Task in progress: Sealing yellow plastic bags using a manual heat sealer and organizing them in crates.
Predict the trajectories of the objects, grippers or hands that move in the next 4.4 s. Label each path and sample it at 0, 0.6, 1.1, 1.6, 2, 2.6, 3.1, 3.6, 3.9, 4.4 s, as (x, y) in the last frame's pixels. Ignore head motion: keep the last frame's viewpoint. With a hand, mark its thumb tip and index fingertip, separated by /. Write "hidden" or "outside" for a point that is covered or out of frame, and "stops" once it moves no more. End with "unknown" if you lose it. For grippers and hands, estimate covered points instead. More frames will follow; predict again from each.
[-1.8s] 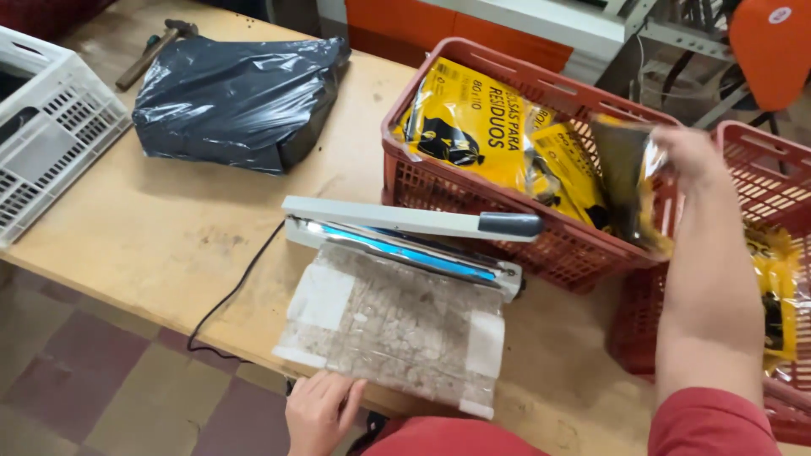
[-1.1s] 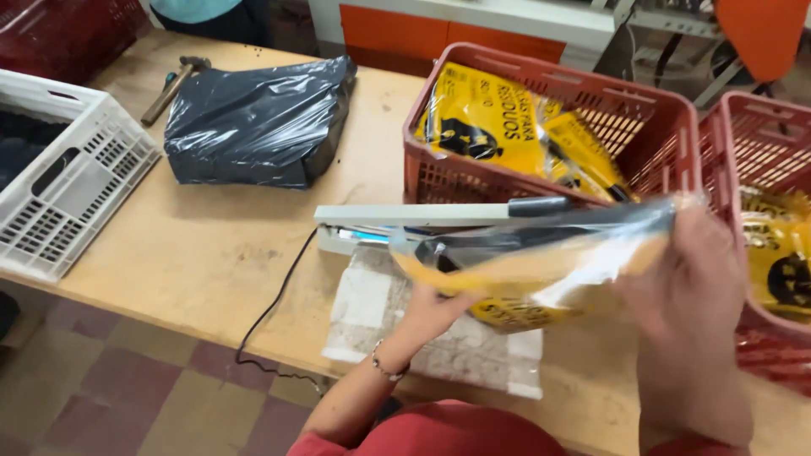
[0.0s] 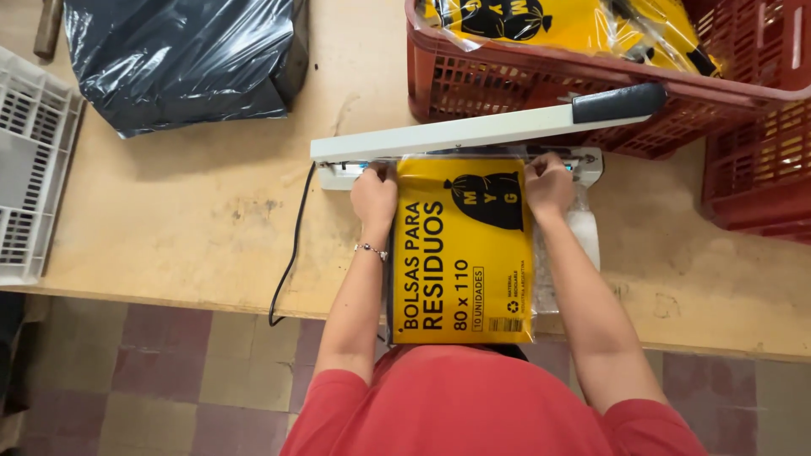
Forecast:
white manual heat sealer with lever: (459, 144) (457, 144) (454, 162) (450, 162) (450, 161) (449, 161) (449, 160) (455, 158) (466, 152) (471, 148)
yellow pack of garbage bags: (461, 248) (461, 250) (457, 255) (456, 248) (458, 247) (461, 248) (461, 248) (459, 250) (463, 251) (485, 251)
left hand: (393, 167)/(390, 168) (390, 171)/(387, 176) (389, 176)/(384, 178) (414, 219)/(389, 221) (414, 214)/(391, 218) (415, 215)/(391, 215) (416, 215)/(391, 213) (417, 217)/(388, 213) (416, 216)/(395, 216) (422, 244)/(423, 251)
right hand: (528, 168)/(531, 167) (485, 102)/(490, 106) (468, 125)/(478, 142) (453, 140)/(476, 141) (454, 141)/(477, 139) (454, 141)/(478, 139) (453, 138)/(477, 140) (461, 128)/(476, 137) (496, 88)/(483, 105) (535, 172)/(542, 148)

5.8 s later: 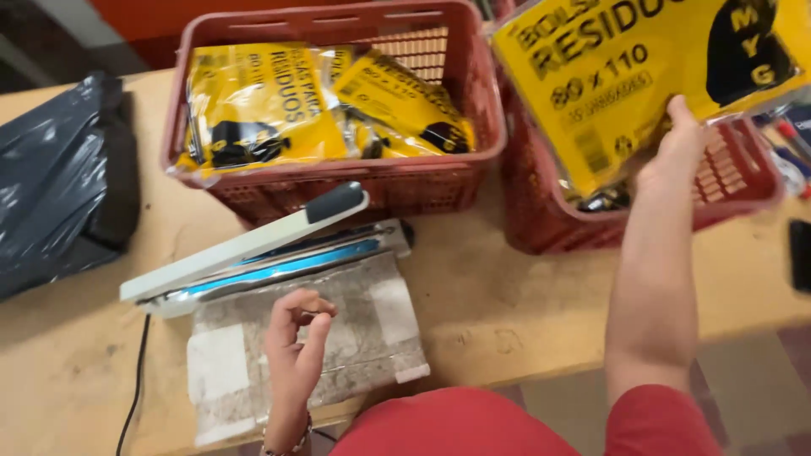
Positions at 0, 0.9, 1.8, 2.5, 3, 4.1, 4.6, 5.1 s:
white manual heat sealer with lever: (264, 263) (264, 263) (264, 263) (264, 263) (264, 263) (245, 261) (272, 266) (271, 260)
yellow pack of garbage bags: (646, 73) (595, 158) stops
yellow pack of garbage bags: (260, 108) (256, 111) (337, 334) (247, 371) (297, 360) (298, 351) (284, 354) (282, 345)
left hand: (324, 314)/(314, 298) (265, 366)/(259, 358) outside/(98, 421) (226, 353)/(226, 343) (225, 306)/(229, 308) (221, 293)/(212, 300) (222, 308)/(211, 308) (232, 341)/(236, 343)
right hand: (675, 95)/(664, 84) (335, 150)/(355, 162) (166, 170)/(172, 182) (324, 290)/(316, 287) (352, 257)/(357, 256) (243, 232)/(256, 228) (258, 247)/(292, 245) (260, 244)/(293, 245)

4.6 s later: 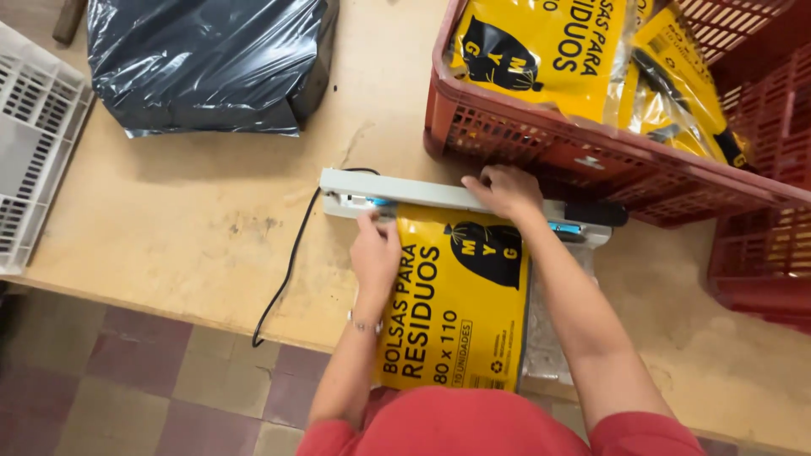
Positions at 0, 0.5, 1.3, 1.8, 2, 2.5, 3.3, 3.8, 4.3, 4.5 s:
yellow pack of garbage bags: (454, 299) (456, 298) (455, 299) (454, 300) (453, 303) (456, 295) (532, 310) (638, 327) outside outside
left hand: (393, 222)/(379, 217) (392, 259)/(390, 262) (392, 259)/(391, 265) (423, 266)/(396, 256) (426, 268)/(393, 251) (426, 267)/(400, 250) (481, 242)/(482, 243) (519, 267)/(507, 278) (499, 276)/(492, 284) (475, 274)/(471, 283)
right hand: (463, 178)/(482, 187) (463, 176)/(482, 187) (480, 177)/(482, 187) (482, 177)/(479, 186) (481, 176)/(480, 184) (518, 192)/(498, 180) (577, 323)/(585, 309) (727, 369)/(741, 366) outside outside

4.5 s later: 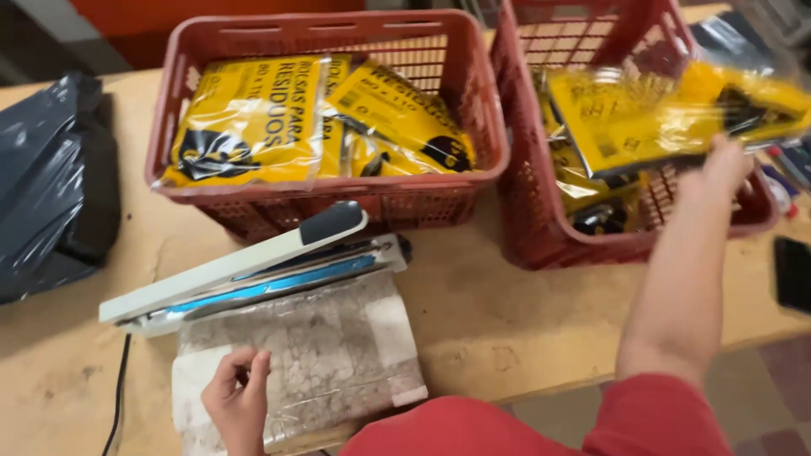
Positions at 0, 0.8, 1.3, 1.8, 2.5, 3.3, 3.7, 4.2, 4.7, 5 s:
white manual heat sealer with lever: (250, 276) (250, 276) (250, 276) (250, 276) (250, 276) (250, 276) (250, 276) (250, 276) (267, 284) (267, 285)
yellow pack of garbage bags: (672, 114) (602, 189) (602, 189) (602, 189) hidden hidden hidden hidden hidden hidden
yellow pack of garbage bags: (399, 114) (399, 119) (410, 38) (290, 381) (306, 385) (307, 380) (300, 375) (301, 372) (299, 376) (283, 377)
left hand: (263, 354)/(261, 365) (238, 399)/(241, 406) (238, 407)/(242, 417) (187, 357)/(241, 350) (262, 356)/(241, 362) (219, 327)/(221, 328) (211, 312)/(215, 315) (209, 309)/(214, 313) (209, 314)/(212, 318) (233, 347)/(216, 346)
right hand: (716, 134)/(731, 127) (433, 150)/(440, 138) outside/(453, 21) (248, 366)/(265, 343) (368, 308)/(381, 287) (352, 270)/(357, 263) (338, 271)/(346, 268) (304, 275)/(307, 276) (252, 260)/(279, 260) (252, 271)/(284, 264)

